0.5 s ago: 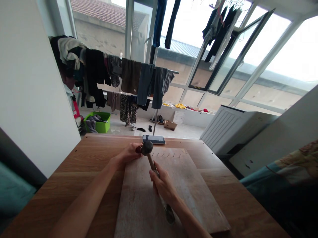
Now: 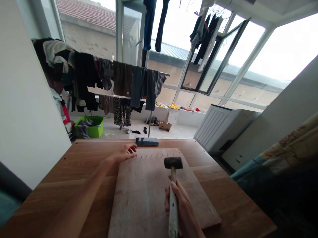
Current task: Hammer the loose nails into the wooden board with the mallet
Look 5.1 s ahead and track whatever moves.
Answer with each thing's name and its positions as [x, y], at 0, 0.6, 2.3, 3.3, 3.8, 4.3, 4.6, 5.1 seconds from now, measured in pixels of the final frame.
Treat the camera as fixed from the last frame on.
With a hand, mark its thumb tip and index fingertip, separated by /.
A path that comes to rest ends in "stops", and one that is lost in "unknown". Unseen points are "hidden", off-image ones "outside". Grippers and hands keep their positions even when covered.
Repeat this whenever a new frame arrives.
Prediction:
rubber mallet with black head: [173, 192] [159, 191] [162, 193] [189, 191] stops
left hand: [138, 155]/[138, 150] [122, 192]/[128, 174] [128, 189]/[132, 181] [145, 158]/[142, 151] [147, 157]/[147, 152] [151, 155]/[149, 158] [154, 157]/[153, 160] [159, 158]/[157, 162]
right hand: [172, 181]/[167, 183] [196, 203]/[190, 190] [168, 207]/[164, 194] [176, 154]/[171, 151] [171, 152]/[166, 147] [164, 155]/[162, 153] [161, 154]/[161, 157] [162, 158]/[159, 158]

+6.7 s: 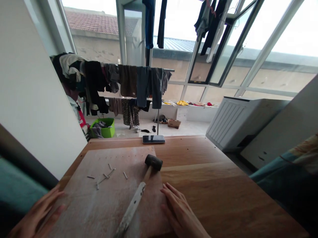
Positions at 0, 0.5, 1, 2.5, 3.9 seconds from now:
rubber mallet with black head: [140, 190] [140, 190] [195, 190] [208, 180] [209, 178]
pale wooden board: [115, 188] [118, 190] [161, 189] [164, 187] [164, 187]
small steel nail: hidden hidden hidden [176, 175] [177, 152]
right hand: [166, 207]/[160, 190] [168, 204]/[161, 194] [198, 190]/[193, 179] [198, 175]/[197, 164] [199, 175]/[197, 164]

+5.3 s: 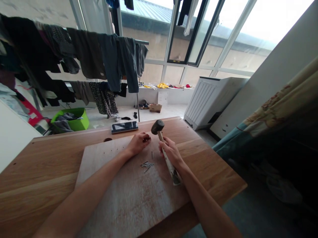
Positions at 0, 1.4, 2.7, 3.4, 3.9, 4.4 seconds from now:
rubber mallet with black head: [166, 150] [166, 152] [165, 157] stops

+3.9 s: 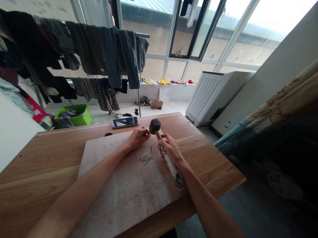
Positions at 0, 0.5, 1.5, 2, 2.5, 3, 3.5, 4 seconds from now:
small steel nail: [152, 149] [152, 149] [152, 149] [153, 149] [142, 133] [143, 135] stops
left hand: [150, 135]/[151, 136] [150, 136]/[151, 136] [152, 136]/[149, 133] [154, 153]/[150, 155] [143, 134]/[143, 130] [143, 136]/[145, 134] stops
right hand: [159, 141]/[159, 139] [158, 141]/[159, 138] [161, 142]/[161, 140] [161, 142]/[162, 140] [160, 142]/[162, 139] [158, 141]/[159, 139] [156, 141]/[158, 138] [154, 142]/[153, 140]

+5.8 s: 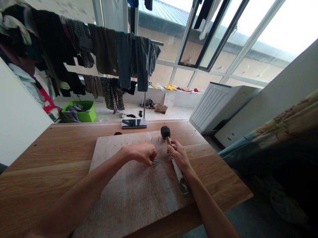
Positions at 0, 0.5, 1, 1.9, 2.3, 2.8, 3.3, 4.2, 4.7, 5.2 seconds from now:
rubber mallet with black head: [173, 158] [173, 158] [173, 158] [160, 157] [160, 158] [160, 160] [161, 159] [166, 154] stops
small steel nail: [152, 161] [146, 139] stops
small steel nail: hidden hidden hidden hidden hidden hidden hidden [155, 162] [138, 136] [139, 141]
left hand: [149, 163]/[149, 163] [144, 141]/[146, 141] [141, 141]/[142, 143] [145, 141]/[147, 137] [145, 141]/[147, 138] [146, 141]/[146, 138] [146, 142]/[145, 135] [151, 164]/[154, 164] [136, 140]/[140, 139] [135, 143]/[137, 143]
right hand: [167, 145]/[168, 144] [167, 145]/[168, 144] [167, 145]/[168, 144] [155, 144]/[155, 142] [155, 146]/[153, 144] [152, 147]/[152, 145] [154, 146]/[154, 144] [163, 141]/[164, 139] stops

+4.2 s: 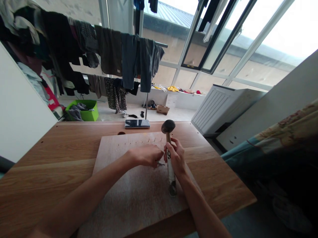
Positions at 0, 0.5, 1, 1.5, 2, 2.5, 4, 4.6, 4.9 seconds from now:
rubber mallet with black head: [170, 155] [171, 156] [169, 156] [168, 157] [160, 160] [159, 163] [166, 157] stops
small steel nail: [158, 163] [143, 136] [142, 141] [145, 140] [143, 141] stops
small steel nail: hidden [150, 163] [150, 163] [150, 163] [150, 163] [150, 163] [152, 164] [136, 139] [135, 140]
left hand: [154, 164]/[158, 164] [140, 140]/[144, 139] [139, 143]/[141, 144] [143, 143]/[146, 141] [143, 142]/[144, 139] [143, 142]/[144, 139] [151, 169]/[150, 170] [137, 141]/[140, 137] [136, 140]/[137, 138]
right hand: [167, 142]/[168, 140] [168, 141]/[168, 140] [166, 142]/[166, 141] [164, 144]/[164, 141] [154, 152]/[153, 146] [152, 152]/[150, 146] [163, 145]/[162, 141] stops

